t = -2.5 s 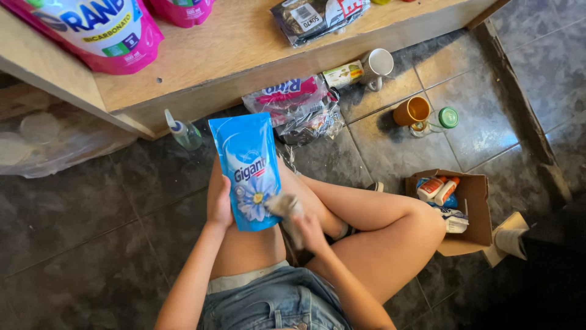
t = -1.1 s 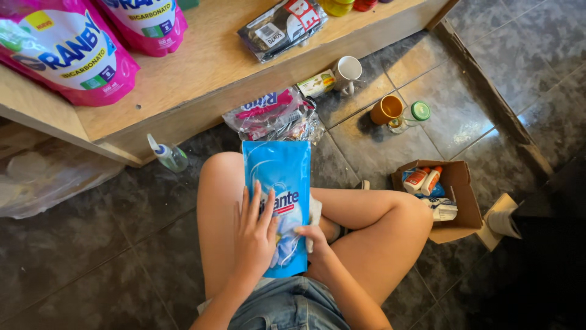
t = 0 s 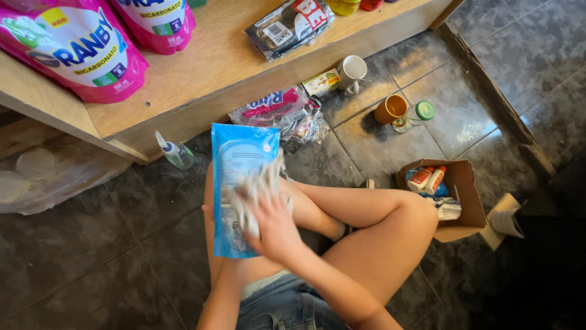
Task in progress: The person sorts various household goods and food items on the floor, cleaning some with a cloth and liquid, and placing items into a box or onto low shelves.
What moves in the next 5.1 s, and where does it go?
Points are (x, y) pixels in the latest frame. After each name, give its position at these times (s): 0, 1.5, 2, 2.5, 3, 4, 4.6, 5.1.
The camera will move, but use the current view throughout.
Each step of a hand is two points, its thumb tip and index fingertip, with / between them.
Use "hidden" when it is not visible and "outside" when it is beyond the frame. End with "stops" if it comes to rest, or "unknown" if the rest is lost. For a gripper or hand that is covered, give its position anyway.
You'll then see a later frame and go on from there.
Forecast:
blue Gigante refill pouch: (244, 188) (162, 1) (136, 5) outside outside (152, 37) stops
off-white cleaning cloth: (258, 194) (276, 227) (279, 222) (284, 225) (287, 224) (302, 218) (246, 190) (286, 207)
clear pump soap bottle: (177, 154) (177, 154) (177, 154) (177, 154) (177, 154) (166, 156) (216, 191) (243, 228)
left hand: (212, 218)/(262, 188) (196, 57)/(177, 25) (195, 65)/(171, 38) (182, 65)/(164, 25) (168, 64)/(183, 48) (185, 156)/(149, 159) (243, 205)/(226, 182) (245, 208)/(251, 171)
right hand: (239, 238)/(235, 200) (288, 251)/(274, 233) (288, 239)/(276, 227) (297, 243)/(281, 230) (296, 244)/(284, 230) (318, 224)/(306, 212) (247, 227)/(236, 181) (254, 239)/(255, 207)

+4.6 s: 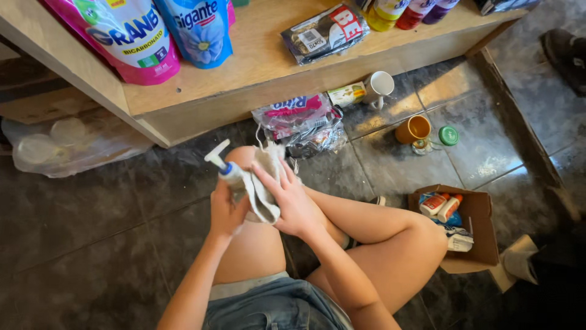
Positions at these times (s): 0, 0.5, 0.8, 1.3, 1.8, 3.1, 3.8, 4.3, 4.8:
off-white cleaning cloth: (263, 183) (298, 208) (297, 200) (290, 208) (297, 196) (287, 204) (297, 196) (298, 200) (310, 176)
clear pump soap bottle: (236, 178) (250, 221) (262, 225) (260, 199) (273, 210) (255, 180) (269, 175) (281, 176) (304, 185)
left hand: (257, 199)/(244, 174) (260, 200)/(271, 166) (269, 195)/(276, 167) (268, 218)/(253, 173) (273, 226)/(268, 177) (225, 192)/(217, 156) (273, 227)/(249, 163) (285, 211)/(276, 163) (292, 232)/(284, 169)
right hand: (257, 220)/(254, 173) (263, 233)/(267, 203) (258, 241)/(257, 204) (246, 232)/(257, 192) (248, 250)/(252, 198) (249, 252)/(254, 184) (261, 212)/(277, 227) (279, 214)/(273, 217) (329, 149)/(310, 156)

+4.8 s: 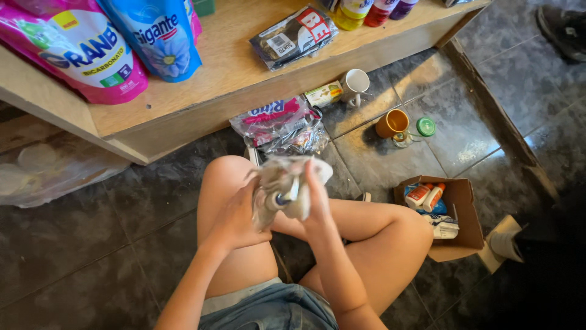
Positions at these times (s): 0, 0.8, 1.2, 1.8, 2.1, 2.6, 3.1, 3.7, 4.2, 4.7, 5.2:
off-white cleaning cloth: (288, 183) (314, 182) (321, 185) (338, 181) (345, 180) (331, 184) (327, 187) (326, 187) (319, 184) (310, 193) (306, 246)
clear pump soap bottle: (273, 200) (275, 227) (289, 235) (305, 225) (295, 166) (240, 36) (223, 7) (210, 2) (212, 15) stops
left hand: (275, 242)/(263, 178) (277, 248)/(278, 204) (283, 242)/(295, 207) (302, 229)/(303, 203) (303, 182)/(279, 158) (243, 54)/(218, 30) (210, 32)/outside (223, 38)/(226, 7) (234, 49)/(233, 50) (317, 208)/(303, 163) (318, 252)/(315, 234)
right hand: (304, 155)/(288, 163) (311, 179)/(299, 166) (310, 187)/(313, 178) (324, 173)/(332, 173) (358, 170)/(363, 173) (341, 173)/(327, 173) (336, 173)/(330, 174) (318, 178)/(324, 174) (331, 178)/(326, 179) (339, 183)/(320, 182) (465, 263)/(468, 264)

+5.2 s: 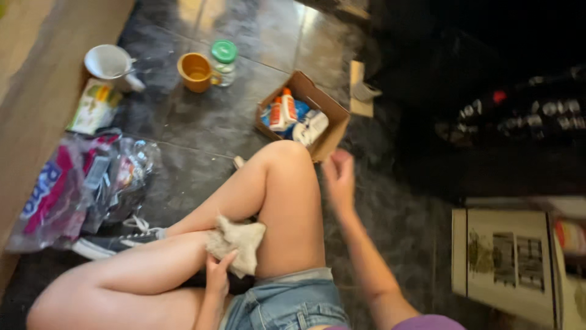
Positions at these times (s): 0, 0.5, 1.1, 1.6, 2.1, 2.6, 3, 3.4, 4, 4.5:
off-white cleaning cloth: (236, 244) (219, 235) (215, 251) stops
open cardboard box of goods: (302, 117) (306, 114) (295, 123) (286, 113) (137, 154) (107, 197) (155, 187) (170, 183) (158, 193) (158, 193)
white glue bottle with orange cap: (288, 107) (288, 107) (288, 107) (288, 107) (288, 107) (288, 107) (288, 107) (149, 197) (159, 204) (167, 200)
left hand: (237, 257)/(224, 243) (223, 247)/(185, 243) (266, 134)/(237, 116) (240, 126)/(238, 118) (75, 261)/(61, 257) (87, 291)/(71, 286) (126, 270)/(92, 248) (144, 212)/(135, 197) (152, 208)/(145, 203) (138, 214)/(126, 192)
right hand: (329, 165)/(334, 159) (334, 145)/(335, 135) (331, 144)/(330, 137) (323, 132)/(322, 126) (211, 164)/(204, 153) (142, 182)/(131, 166) (205, 181)/(198, 164) (200, 185)/(207, 165) (157, 230)/(141, 196) (156, 233)/(151, 203)

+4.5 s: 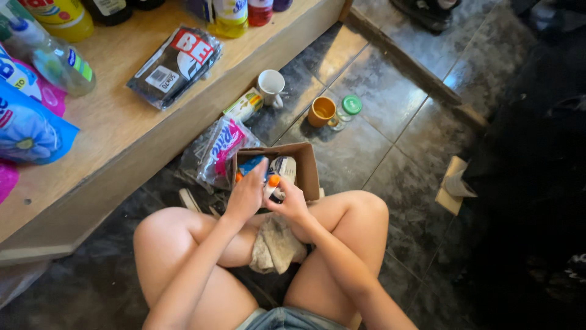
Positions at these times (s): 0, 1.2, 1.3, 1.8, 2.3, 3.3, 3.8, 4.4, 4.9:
off-white cleaning cloth: (277, 246) (277, 246) (277, 246) (277, 246) (296, 229) (288, 224) (272, 247) (252, 251) (269, 247)
white glue bottle with orange cap: (271, 188) (245, 24) stops
white glue bottle with orange cap: (241, 180) (248, 182) (250, 182) (258, 199) (249, 252) (259, 248) (220, 264) (212, 263) (239, 266)
left hand: (264, 184)/(269, 165) (254, 187)/(254, 187) (256, 188)/(257, 187) (266, 204)/(256, 190) (255, 248)/(238, 226) (256, 276)/(232, 259) (213, 262)/(218, 247) (214, 250)/(222, 231) (249, 278)/(241, 250)
right hand: (261, 206)/(270, 182) (224, 42)/(258, 3) (236, 76)/(253, 45) (257, 234)/(264, 212) (290, 236)/(295, 218) (277, 232)/(269, 222) (247, 267)/(254, 245) (237, 270)/(249, 226) (269, 248)/(266, 244)

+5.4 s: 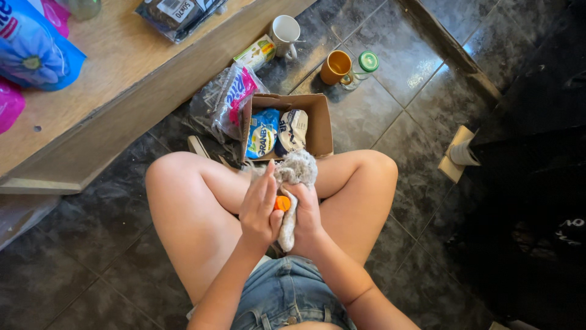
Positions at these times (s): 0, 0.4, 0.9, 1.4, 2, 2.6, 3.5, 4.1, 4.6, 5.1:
off-white cleaning cloth: (295, 183) (267, 201) (286, 181) (312, 105) (329, 102) (324, 105) (331, 92) (337, 80) (336, 82) (321, 93)
white glue bottle with orange cap: outside outside outside outside outside outside outside (325, 98) (335, 79) (334, 112)
white glue bottle with orange cap: (280, 202) (242, 186) (271, 153) (298, 26) outside outside stops
left hand: (281, 217)/(277, 180) (256, 187)/(239, 158) (283, 172)/(269, 158) (304, 45)/(287, 35) outside outside outside (332, 107)/(331, 87) (339, 89)/(335, 69) (335, 119)/(331, 105)
right hand: (288, 187)/(286, 179) (258, 217)/(261, 196) (273, 186)/(276, 168) (300, 103)/(300, 98) (315, 105)/(311, 105) (327, 101)/(321, 93) (342, 90)/(342, 83) (334, 97)/(342, 91) (332, 105)/(332, 96) (334, 108)/(318, 113)

